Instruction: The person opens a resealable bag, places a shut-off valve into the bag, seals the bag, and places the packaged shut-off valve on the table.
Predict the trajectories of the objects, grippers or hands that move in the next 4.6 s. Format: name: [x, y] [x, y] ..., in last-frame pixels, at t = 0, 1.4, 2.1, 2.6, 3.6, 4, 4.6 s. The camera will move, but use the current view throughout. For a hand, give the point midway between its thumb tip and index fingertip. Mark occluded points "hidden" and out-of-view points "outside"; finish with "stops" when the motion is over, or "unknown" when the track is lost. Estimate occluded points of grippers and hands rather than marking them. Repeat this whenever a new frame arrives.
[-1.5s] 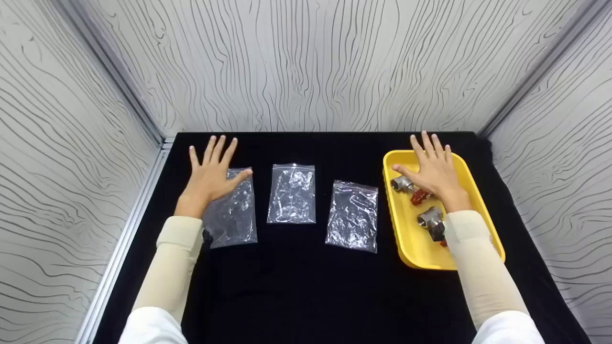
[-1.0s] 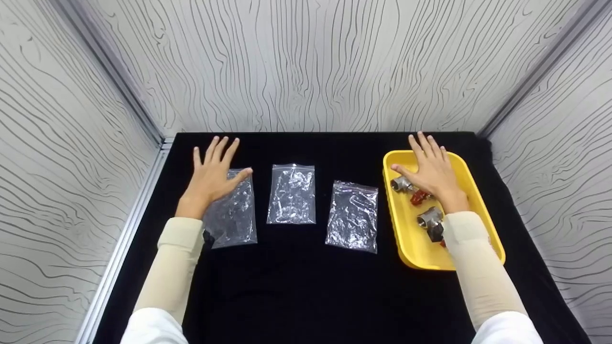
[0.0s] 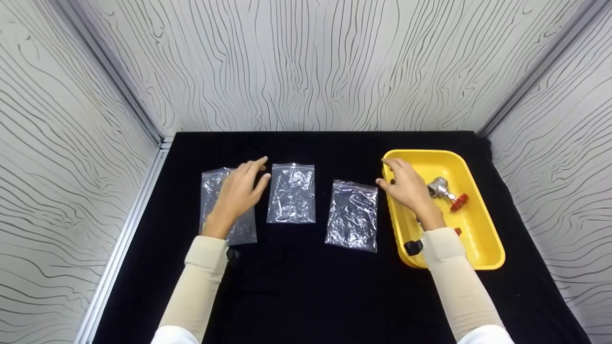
left hand: [275, 175] [307, 210] [323, 224] [332, 229] [332, 235] stops
right hand: [387, 177] [381, 200] [374, 210] [375, 219] [381, 219] [381, 221] [375, 220]

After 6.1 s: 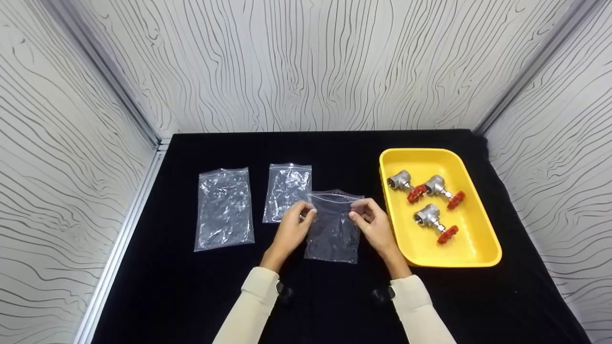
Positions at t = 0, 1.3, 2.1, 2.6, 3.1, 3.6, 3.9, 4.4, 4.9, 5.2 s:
clear resealable plastic bag: [334, 226] [337, 214] [331, 200] [332, 203] [330, 209] [330, 211] stops
left hand: [323, 219] [320, 208] [340, 207] [339, 203] [336, 212] [340, 215] [341, 217] [339, 213] stops
right hand: [359, 218] [365, 207] [356, 210] [345, 217] [346, 219] [347, 214] [346, 213] [348, 215] [355, 212] [357, 212]

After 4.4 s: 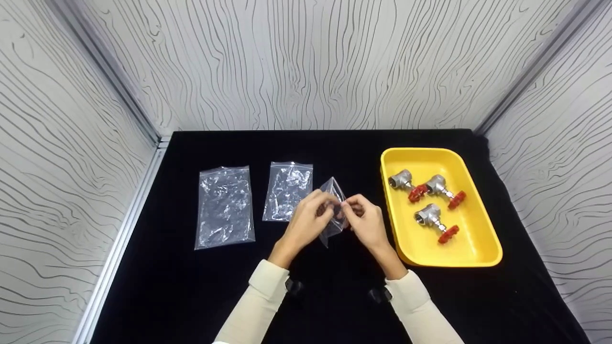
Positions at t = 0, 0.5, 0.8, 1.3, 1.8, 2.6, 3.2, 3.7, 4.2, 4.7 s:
left hand: [340, 212] [336, 218] [337, 215] [337, 218] [337, 221] [339, 225] [338, 222] [341, 221] stops
right hand: [349, 214] [356, 211] [358, 211] [357, 214] [366, 215] [365, 218] [366, 208] [386, 193] [403, 188] [411, 184]

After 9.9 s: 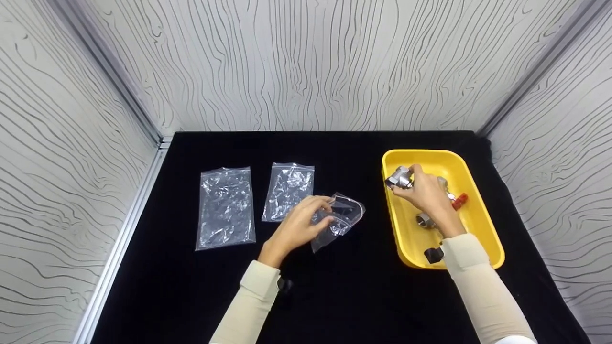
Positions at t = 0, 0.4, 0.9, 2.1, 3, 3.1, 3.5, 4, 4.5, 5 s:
metal shut-off valve with red handwheel: [405, 182] [402, 182] [395, 183] [373, 195] [361, 206] [360, 208] [357, 212] [354, 217] [348, 221] [341, 224]
right hand: [409, 188] [405, 187] [397, 191] [374, 204] [362, 217] [361, 218] [358, 221] [356, 227] [358, 227] [353, 233]

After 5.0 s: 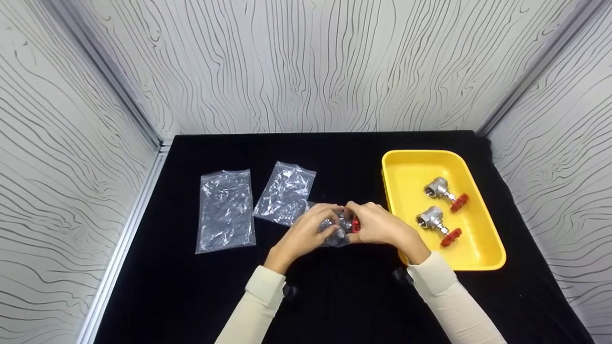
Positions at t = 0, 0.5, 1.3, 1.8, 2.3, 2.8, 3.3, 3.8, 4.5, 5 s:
clear resealable plastic bag: [326, 226] [327, 235] [328, 235] [327, 235] [329, 238] [330, 243] stops
metal shut-off valve with red handwheel: [341, 226] [340, 230] [340, 229] [340, 229] [341, 230] [338, 233] stops
left hand: [345, 235] [345, 238] [345, 239] [344, 236] [347, 229] [338, 222] [337, 226] [335, 231] [332, 226] [327, 221]
right hand: [353, 235] [351, 236] [349, 231] [347, 230] [350, 230] [348, 235] [351, 235] [358, 241] [366, 233] [365, 223]

